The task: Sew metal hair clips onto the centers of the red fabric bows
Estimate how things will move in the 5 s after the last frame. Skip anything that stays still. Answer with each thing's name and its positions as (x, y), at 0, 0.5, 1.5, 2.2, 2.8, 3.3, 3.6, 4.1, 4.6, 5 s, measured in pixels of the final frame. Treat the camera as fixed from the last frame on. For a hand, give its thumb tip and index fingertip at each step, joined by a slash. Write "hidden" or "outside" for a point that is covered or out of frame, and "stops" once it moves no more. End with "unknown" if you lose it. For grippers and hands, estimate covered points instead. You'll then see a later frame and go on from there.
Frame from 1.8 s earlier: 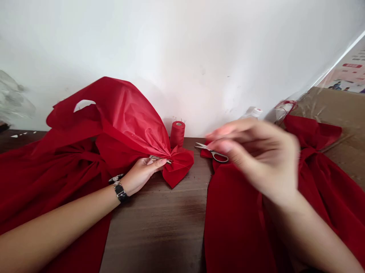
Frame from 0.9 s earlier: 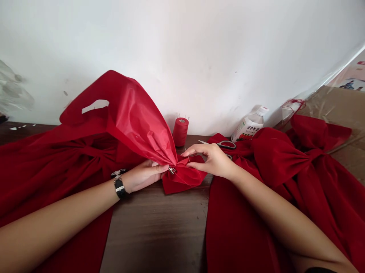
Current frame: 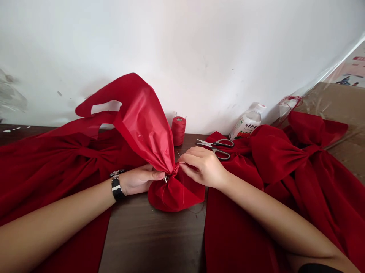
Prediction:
red fabric bow: (155, 143) (157, 141) (137, 132) (128, 140) (126, 143) (126, 142) (127, 139) (131, 136) stops
metal hair clip: (165, 178) (164, 166) (168, 168) stops
sewing needle with red thread: (179, 155) (181, 150) (171, 177) (172, 176) (169, 175) (170, 177) (170, 175) (174, 170) (176, 168) (172, 172)
left hand: (164, 175)/(175, 173) (165, 159)/(169, 164) (164, 163)/(167, 163) (164, 168)/(163, 168) (169, 170)/(161, 173) (168, 167)/(164, 174) (167, 167)/(167, 172) (166, 164)/(169, 160) (168, 165)/(170, 161) (169, 166)/(171, 159)
right hand: (180, 164)/(180, 168) (181, 159)/(179, 157) (175, 184)/(172, 187) (177, 179)/(172, 184) (172, 181)/(170, 182) (170, 184)/(170, 182) (171, 182)/(172, 178) (171, 172)/(180, 170) (175, 169)/(185, 163) (176, 173)/(173, 175)

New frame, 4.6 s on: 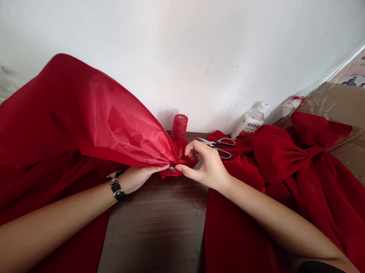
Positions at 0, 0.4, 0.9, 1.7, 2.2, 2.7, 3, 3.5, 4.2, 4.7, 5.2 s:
red fabric bow: (130, 133) (132, 133) (140, 132) (132, 134) (128, 138) (127, 146) (128, 149) (127, 148) (133, 136) (141, 133) (137, 134)
metal hair clip: (172, 168) (170, 168) (163, 164) (165, 168) (167, 168) (170, 169) (171, 169) (170, 169) (168, 170) stops
sewing needle with red thread: (177, 166) (173, 170) (178, 166) (177, 169) (176, 169) (174, 172) (173, 172) (173, 170) (181, 162) (181, 165) (183, 165)
left hand: (169, 163)/(171, 160) (170, 164)/(172, 157) (162, 156)/(166, 156) (163, 162)/(170, 155) (164, 162)/(168, 158) (168, 162)/(171, 160) (171, 165)/(169, 166) (171, 165)/(167, 167) (164, 165)/(170, 153) (165, 166)/(172, 160) (165, 166)/(173, 157)
right hand: (176, 167)/(186, 161) (178, 171)/(174, 174) (184, 165)/(184, 169) (183, 171)/(182, 175) (181, 173)/(180, 174) (181, 174)/(179, 177) (178, 175)/(176, 177) (178, 170)/(180, 176) (178, 168)/(174, 166) (175, 170)/(173, 169) (179, 166)/(179, 164)

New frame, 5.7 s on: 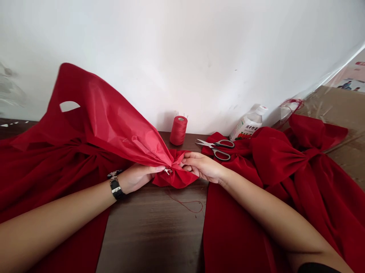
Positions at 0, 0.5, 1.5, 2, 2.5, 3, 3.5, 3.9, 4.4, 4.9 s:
red fabric bow: (133, 136) (132, 142) (135, 140) (141, 134) (143, 136) (147, 137) stops
sewing needle with red thread: (181, 165) (181, 165) (258, 111) (175, 173) (172, 171) (178, 165) (182, 161) (248, 118) (298, 99) (320, 91)
left hand: (167, 166)/(176, 157) (168, 168)/(172, 160) (165, 165)/(171, 158) (166, 165)/(171, 159) (169, 165)/(172, 161) (169, 167)/(171, 164) (168, 166)/(172, 161) stops
right hand: (179, 163)/(181, 162) (178, 167)/(177, 165) (260, 100)/(260, 110) (180, 178)/(177, 177) (179, 172)/(175, 173) (182, 169)/(182, 170) (188, 163)/(183, 158) (247, 125)/(252, 116) (287, 110)/(307, 97) (317, 107)/(325, 103)

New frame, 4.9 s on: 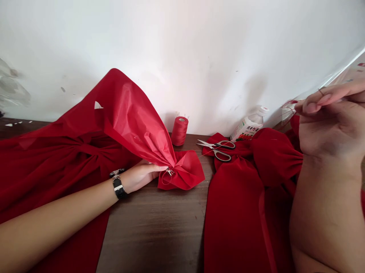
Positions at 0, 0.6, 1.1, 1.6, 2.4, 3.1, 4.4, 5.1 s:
red fabric bow: (148, 135) (148, 135) (148, 135) (146, 135) (160, 139) (164, 142) stops
metal hair clip: (169, 171) (169, 171) (169, 171) (167, 172) (166, 164) (168, 161) (170, 161) (166, 165)
sewing needle with red thread: (321, 93) (343, 81) hidden hidden (171, 165) (174, 165) (176, 159) (221, 124)
left hand: (168, 167)/(172, 161) (168, 167)/(172, 161) (168, 167)/(172, 161) (166, 169)/(169, 165) (171, 163)/(171, 169) (176, 164)/(175, 168) (175, 160)/(177, 163) (169, 161)/(169, 171)
right hand: (318, 109)/(326, 105) (330, 103)/(337, 96) unknown

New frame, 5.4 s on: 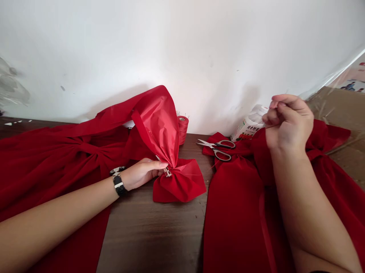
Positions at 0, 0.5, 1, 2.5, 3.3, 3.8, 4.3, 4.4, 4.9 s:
metal hair clip: (165, 169) (165, 175) (158, 175) (160, 167) (163, 168) (165, 169) stops
sewing needle with red thread: (271, 102) (297, 105) (291, 109) (179, 169) (182, 168) stops
left hand: (167, 165)/(169, 170) (167, 170)/(168, 171) (161, 168)/(163, 168) (161, 160)/(164, 168) (165, 161)/(165, 170) stops
right hand: (274, 108)/(277, 100) (306, 111)/(304, 106) (293, 117)/(306, 108) (180, 173)/(180, 177) (180, 184)/(182, 183) (175, 174)/(178, 178) (175, 177)/(180, 178) (175, 176)/(181, 179) (175, 176)/(183, 179)

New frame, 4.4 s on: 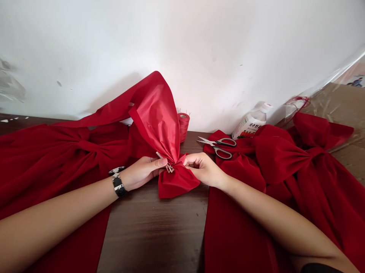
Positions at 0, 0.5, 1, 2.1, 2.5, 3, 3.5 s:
right hand: (176, 174)/(182, 177) (176, 175)/(184, 177) (178, 171)/(183, 175) (176, 175)/(181, 175) (177, 175)/(180, 174) (175, 173)/(183, 174) (176, 169)/(182, 165)

